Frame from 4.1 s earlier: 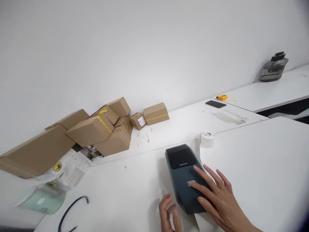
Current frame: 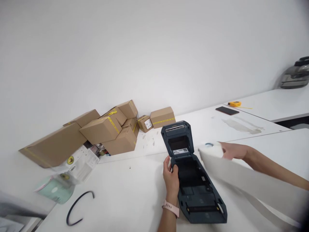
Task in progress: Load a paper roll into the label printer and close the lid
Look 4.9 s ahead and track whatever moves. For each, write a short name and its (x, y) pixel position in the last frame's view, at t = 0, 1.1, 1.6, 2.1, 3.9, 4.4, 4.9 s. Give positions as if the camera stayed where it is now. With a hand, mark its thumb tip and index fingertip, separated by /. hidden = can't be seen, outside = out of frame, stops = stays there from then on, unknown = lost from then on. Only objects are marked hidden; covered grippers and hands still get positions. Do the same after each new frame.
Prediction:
dark blue label printer: (193, 177) (194, 179) (191, 176) (194, 180) (195, 189) stops
large white paper roll: (211, 152) (189, 175) stops
left hand: (175, 166)/(169, 157) (175, 166)/(178, 165) (176, 165)/(179, 165) (166, 175)/(164, 170) (209, 225)/outside unknown
right hand: (218, 165)/(206, 157) (192, 189)/(180, 169) (178, 119)/(174, 120) (189, 145)/(182, 137) (222, 209)/(208, 189) (209, 209)/(199, 193) (203, 205)/(194, 192)

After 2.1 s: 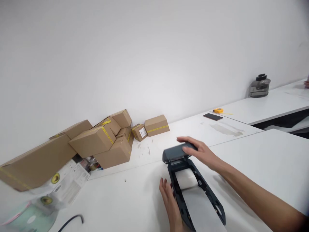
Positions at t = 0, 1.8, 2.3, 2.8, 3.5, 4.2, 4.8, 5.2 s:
dark blue label printer: (191, 184) (193, 193) (192, 191) (192, 191) (193, 191) (191, 183) (189, 181) (192, 182)
left hand: (165, 183)/(161, 178) (210, 228)/outside unknown
right hand: (184, 148)/(177, 141) (219, 208)/(204, 190) (208, 211)/(197, 196) (203, 208)/(192, 195) (218, 206)/(211, 184) (178, 144)/(173, 134) (176, 142)/(173, 141) (188, 193)/(175, 175)

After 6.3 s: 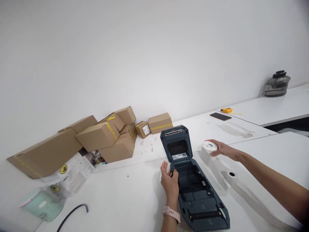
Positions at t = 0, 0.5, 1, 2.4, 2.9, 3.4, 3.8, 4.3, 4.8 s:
dark blue label printer: (193, 182) (193, 182) (193, 181) (194, 181) (196, 183) (198, 191) stops
small white paper roll: (231, 177) (231, 177) (206, 173) (193, 186) hidden hidden hidden hidden hidden
left hand: (175, 170)/(166, 162) (175, 170)/(166, 162) (175, 171)/(170, 163) (204, 216)/(211, 221) unknown
right hand: (211, 154)/(205, 143) (234, 158)/(223, 153) (212, 181)/(200, 173) (186, 167)/(185, 166) (185, 125)/(177, 128) (211, 186)/(203, 182) (212, 194)/(204, 182) (214, 191)/(211, 177) (213, 191)/(210, 178)

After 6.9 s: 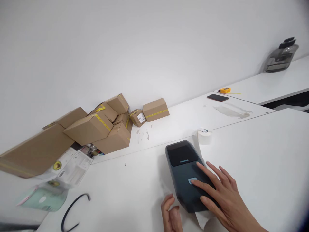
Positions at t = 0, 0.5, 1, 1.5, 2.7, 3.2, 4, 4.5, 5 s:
dark blue label printer: (190, 175) (191, 176) (192, 175) (189, 167) (188, 165) (187, 166) (186, 166) (188, 166) (189, 167)
small white paper roll: hidden hidden (187, 170) (187, 170) (221, 158) (223, 164) stops
large white paper roll: (205, 137) (205, 137) (205, 137) (205, 137) (205, 137) (205, 137) (186, 168) (184, 165) (184, 166)
right hand: (201, 194)/(193, 182) (206, 196)/(197, 179) (202, 155)/(197, 136) (184, 123)/(183, 113) (224, 164)/(216, 159) (209, 139)/(207, 130) (192, 179)/(177, 164) (187, 178)/(177, 162) (186, 180)/(177, 163)

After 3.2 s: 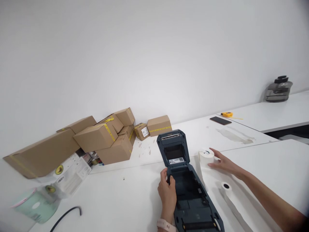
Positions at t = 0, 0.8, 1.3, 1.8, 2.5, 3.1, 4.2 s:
dark blue label printer: (187, 187) (186, 187) (188, 187) (189, 188) (188, 191) (191, 199) (191, 201)
large white paper roll: (207, 158) (186, 188) (184, 186) (184, 186) (185, 186) hidden hidden
left hand: (171, 176)/(168, 170) (170, 176)/(165, 171) (171, 175)/(169, 171) (171, 176)/(170, 172) (169, 200)/(164, 190) (178, 212)/(168, 200) outside
right hand: (210, 161)/(209, 151) (191, 200)/(177, 182) (187, 199)/(177, 182) (185, 201)/(177, 183) (176, 133)/(171, 137) (210, 210)/(209, 189) (223, 220)/(214, 196)

